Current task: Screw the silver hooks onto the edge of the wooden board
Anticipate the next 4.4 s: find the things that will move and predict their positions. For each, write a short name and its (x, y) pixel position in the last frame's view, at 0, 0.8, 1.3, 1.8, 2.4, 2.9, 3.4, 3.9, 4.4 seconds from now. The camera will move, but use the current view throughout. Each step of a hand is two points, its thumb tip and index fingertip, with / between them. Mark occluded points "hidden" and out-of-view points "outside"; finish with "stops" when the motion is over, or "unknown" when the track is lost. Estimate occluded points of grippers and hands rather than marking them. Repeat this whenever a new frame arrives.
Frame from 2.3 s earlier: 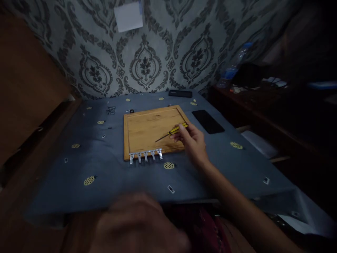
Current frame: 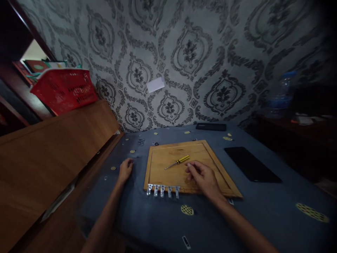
left hand: (135, 161)/(133, 158) (138, 158)/(138, 156) (134, 159)/(140, 157) (138, 152)/(137, 149) (140, 146)/(139, 143) (140, 147)/(138, 144) unknown

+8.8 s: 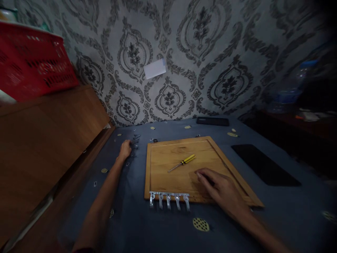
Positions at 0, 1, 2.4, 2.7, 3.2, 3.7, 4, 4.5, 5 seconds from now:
silver metal hook: hidden hidden (130, 144) (136, 154) (176, 191) (208, 226) (206, 221) (202, 206) (201, 209)
left hand: (134, 144)/(133, 141) (135, 146)/(134, 142) (132, 146)/(131, 143) (135, 153)/(136, 153) (172, 186)/(176, 181) (205, 214)/(214, 212) (199, 205)/(202, 197) (144, 164)/(145, 162) (139, 163)/(139, 160)
right hand: (199, 174)/(195, 177) (199, 174)/(194, 177) (198, 175)/(194, 178) (197, 176)/(194, 179) (196, 205)/(185, 191) (217, 240)/(212, 229) (212, 237)/(217, 246) (200, 214)/(205, 222) (200, 216)/(206, 224)

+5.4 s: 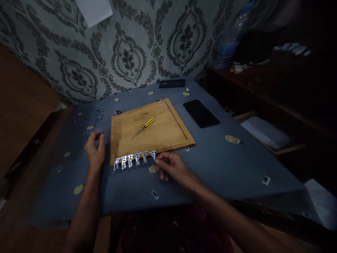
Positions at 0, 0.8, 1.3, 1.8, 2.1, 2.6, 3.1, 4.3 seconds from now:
left hand: (102, 135)/(104, 133) (153, 164)/(149, 150) (155, 162)/(151, 152) (155, 161)/(153, 153) (154, 160)/(152, 154) (155, 159)/(153, 152) stops
right hand: (151, 160)/(156, 164) (148, 156)/(154, 163) (149, 156)/(154, 162) (150, 156)/(154, 162) (150, 156)/(154, 162) (161, 158)/(158, 162) (160, 158)/(154, 154) (162, 161)/(152, 154)

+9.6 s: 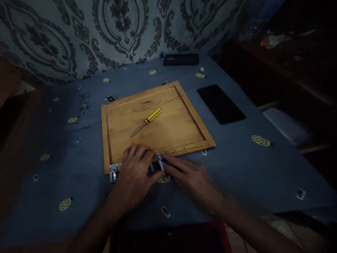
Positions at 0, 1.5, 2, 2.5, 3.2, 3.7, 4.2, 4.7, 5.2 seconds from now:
right hand: (170, 171)/(155, 163) (174, 169)/(156, 164) (171, 168)/(154, 163) (169, 168)/(154, 163) (171, 167)/(158, 163) stops

